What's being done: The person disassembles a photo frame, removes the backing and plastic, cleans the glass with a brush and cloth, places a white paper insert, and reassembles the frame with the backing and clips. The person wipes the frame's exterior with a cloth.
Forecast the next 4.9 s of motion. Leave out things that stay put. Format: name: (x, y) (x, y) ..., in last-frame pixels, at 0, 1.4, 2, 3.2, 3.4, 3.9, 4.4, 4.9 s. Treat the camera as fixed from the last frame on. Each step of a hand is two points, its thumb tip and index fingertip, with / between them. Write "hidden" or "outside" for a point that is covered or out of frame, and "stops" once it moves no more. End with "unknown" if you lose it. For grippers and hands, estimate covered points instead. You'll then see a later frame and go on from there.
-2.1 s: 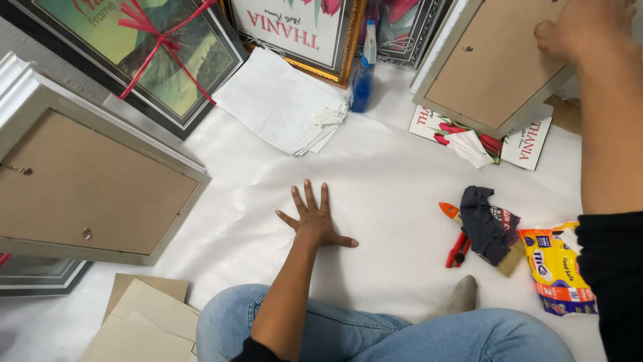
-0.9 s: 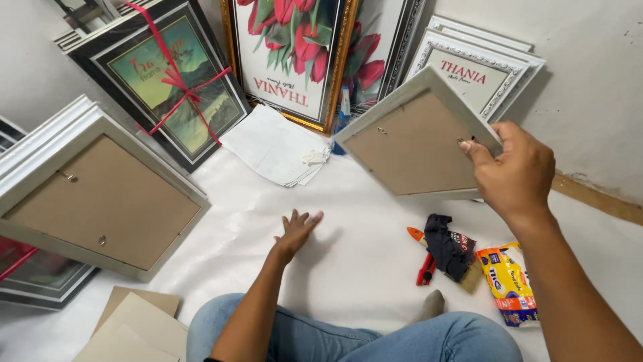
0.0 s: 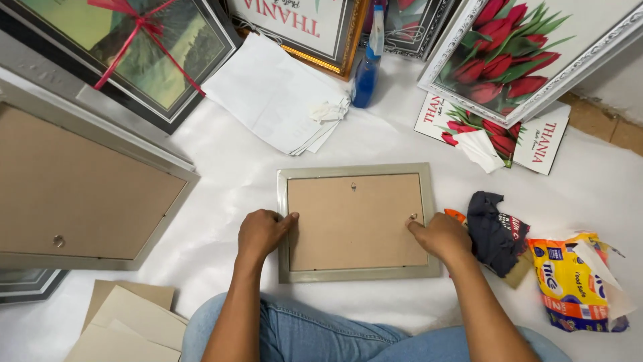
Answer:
red utility knife: hidden (464, 254) (472, 232) (380, 245) (383, 240) (427, 202) (424, 223) (425, 226)
left hand: (294, 216)/(279, 231) (285, 215)/(274, 212) (283, 209)/(266, 202) (298, 241)/(279, 225) (296, 242)/(279, 227) (295, 240)/(283, 227) (298, 241)/(285, 231) (302, 239)/(285, 228)
right hand: (409, 229)/(433, 233) (470, 244)/(493, 227) (466, 225)/(466, 216) (388, 254)/(388, 254) (391, 251)/(394, 251) (427, 217)/(428, 190) (415, 231)/(420, 194) (410, 227)/(415, 191)

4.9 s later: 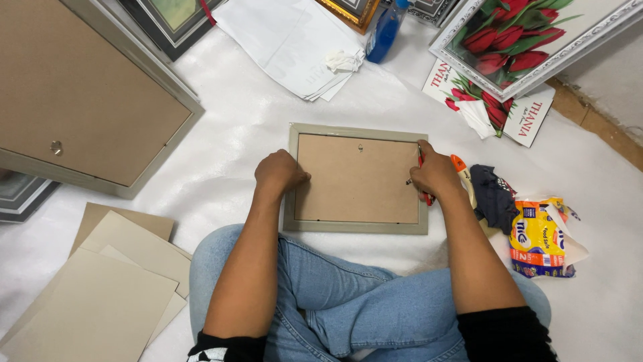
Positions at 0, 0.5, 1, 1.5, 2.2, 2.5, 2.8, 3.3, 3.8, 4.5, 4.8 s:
grey-beige photo frame: (358, 179) (358, 180) (356, 183) (342, 187) (347, 188) (354, 185) (355, 182) (358, 183) (361, 182) (367, 180) (371, 177)
brown backing board: (358, 179) (358, 179) (358, 179) (358, 179) (358, 179) (358, 179) (358, 179) (358, 179) (358, 179) (367, 181) (376, 176)
red utility knife: (424, 176) (433, 239) (380, 222) (294, 170) (297, 243) (306, 236) (348, 227) (407, 215) (454, 205) hidden hidden
left hand: (305, 179)/(287, 169) (302, 166)/(285, 170) (303, 152)/(288, 156) (275, 123)/(278, 135) (291, 136)/(281, 143) (296, 152)/(279, 148) (299, 155)/(284, 152) (300, 159)/(285, 158) (300, 181)/(285, 173) (307, 174)/(291, 168) (311, 174)/(295, 170)
right hand: (410, 176)/(416, 145) (420, 224)/(422, 189) (374, 221)/(375, 195) (297, 168)/(291, 140) (289, 245)/(287, 216) (319, 243)/(296, 222) (363, 236)/(331, 224) (442, 231)/(413, 225) (462, 216)/(445, 194) (427, 184)/(435, 183) (433, 182)/(436, 183)

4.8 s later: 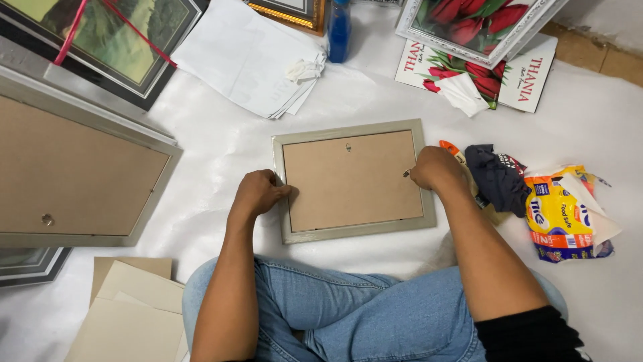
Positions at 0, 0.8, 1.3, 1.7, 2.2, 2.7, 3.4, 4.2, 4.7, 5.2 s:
grey-beige photo frame: (353, 181) (358, 178) (358, 171) (358, 169) (364, 184) (358, 185) (354, 185) (356, 187) stops
brown backing board: (353, 181) (362, 190) (362, 190) (362, 190) (362, 190) (362, 190) (352, 186) (355, 188) (364, 170) (323, 123)
left hand: (288, 192)/(276, 189) (319, 222)/(310, 207) (320, 218)/(318, 204) (320, 212)/(320, 202) (322, 203)/(312, 191) (286, 178)/(275, 174) (286, 184)/(275, 183) (286, 184)/(277, 183) (281, 154)/(269, 165) (309, 170)/(309, 157)
right hand: (420, 173)/(426, 172) (415, 200)/(414, 190) (413, 216)/(404, 200) (413, 212)/(398, 198) (431, 176)/(428, 167) (426, 170)/(422, 165) (416, 179)/(414, 182) (407, 165)/(427, 154) (429, 135)/(426, 131) (409, 135)/(404, 125)

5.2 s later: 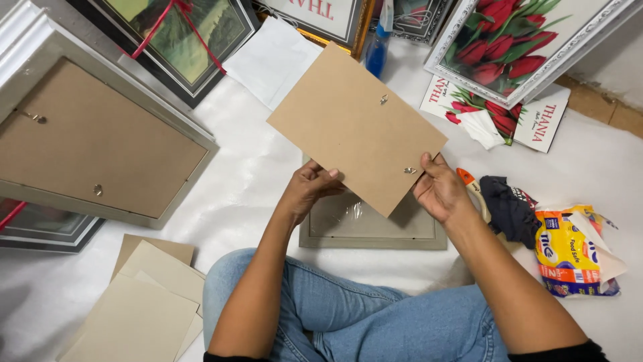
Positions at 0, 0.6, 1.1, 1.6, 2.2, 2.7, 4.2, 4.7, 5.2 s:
grey-beige photo frame: (372, 206) (372, 206) (372, 206) (372, 206) (372, 206) (372, 206) (373, 191) (378, 195) (373, 198)
brown backing board: (357, 129) (318, 106) (241, 148) (232, 169) (235, 174) (246, 183) (240, 190) stops
clear plastic sheet: (362, 216) (362, 216) (362, 216) (362, 216) (362, 216) (384, 203) (376, 194) (380, 189) (379, 184)
left hand: (335, 173)/(335, 162) (304, 153)/(305, 145) (205, 161)/(191, 140) (195, 173)/(189, 154) (203, 172)/(194, 154) (280, 190)/(265, 157) (305, 192)/(295, 186) (326, 191)/(310, 172) (350, 224)/(335, 203)
right hand: (430, 154)/(425, 145) (390, 171)/(384, 160) (406, 174)/(409, 167) (416, 191)/(420, 181) (416, 194)/(419, 183) (417, 196)/(419, 181) (413, 216)/(415, 210) (416, 214)/(416, 210) (430, 171)/(429, 171)

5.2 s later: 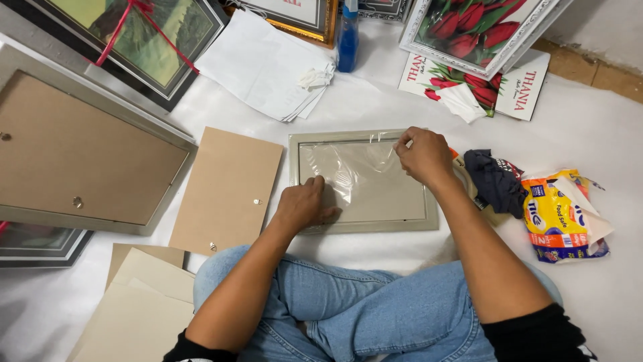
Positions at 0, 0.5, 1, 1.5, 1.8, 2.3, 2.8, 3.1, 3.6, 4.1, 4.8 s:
clear plastic sheet: (352, 166) (354, 156) (348, 106) (342, 102) stops
beige cardboard insert sheet: (363, 184) (363, 184) (363, 184) (363, 184) (363, 184) (363, 184) (363, 184) (363, 184) (363, 184) (354, 176) (353, 172)
left hand: (333, 209)/(316, 191) (320, 175)/(316, 170) (307, 95)/(303, 94) (358, 145)/(354, 113) (354, 139)/(337, 105) (350, 133)/(340, 107) (344, 146)/(343, 115) (345, 149)/(342, 113) (318, 154)/(310, 120) (329, 211)/(306, 154) (332, 215)/(311, 156)
right hand: (403, 147)/(402, 148) (397, 138)/(395, 138) (389, 127)/(403, 78) (380, 151)/(380, 149) (375, 162)/(373, 156) (373, 155)/(373, 136) (374, 159)/(374, 140) (377, 158)/(376, 140) (383, 195)/(387, 138) (384, 203)/(387, 140) (386, 206)/(385, 141)

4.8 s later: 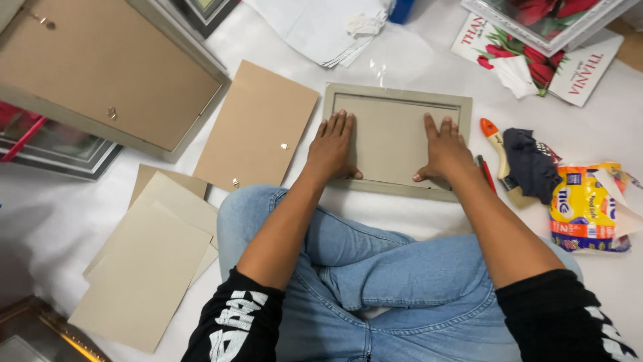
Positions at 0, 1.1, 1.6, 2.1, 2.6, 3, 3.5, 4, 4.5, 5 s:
beige cardboard insert sheet: (390, 141) (399, 139) (406, 135) (160, 165) (143, 235) (142, 244) stops
orange-tipped paintbrush: (503, 161) (503, 161) (503, 161) (503, 161) (508, 146) (503, 155) (443, 117) (412, 138) stops
dark cloth rag: (530, 164) (530, 164) (530, 164) (530, 164) (530, 164) (550, 166) (536, 132) stops
left hand: (361, 180)/(351, 116) (383, 187)/(374, 122) (385, 143)/(395, 141) (145, 238)/(143, 215) (180, 261)/(150, 244) (309, 186)/(293, 146) (338, 114)/(320, 92) (336, 115)/(322, 103) stops
right hand: (416, 182)/(431, 115) (396, 167)/(433, 114) (427, 117)/(441, 110) (489, 145)/(494, 146) (487, 156)/(508, 143) (504, 161)/(509, 149) (454, 121)/(452, 112) (420, 158)/(415, 154) (412, 158)/(407, 150) (410, 156)/(399, 149)

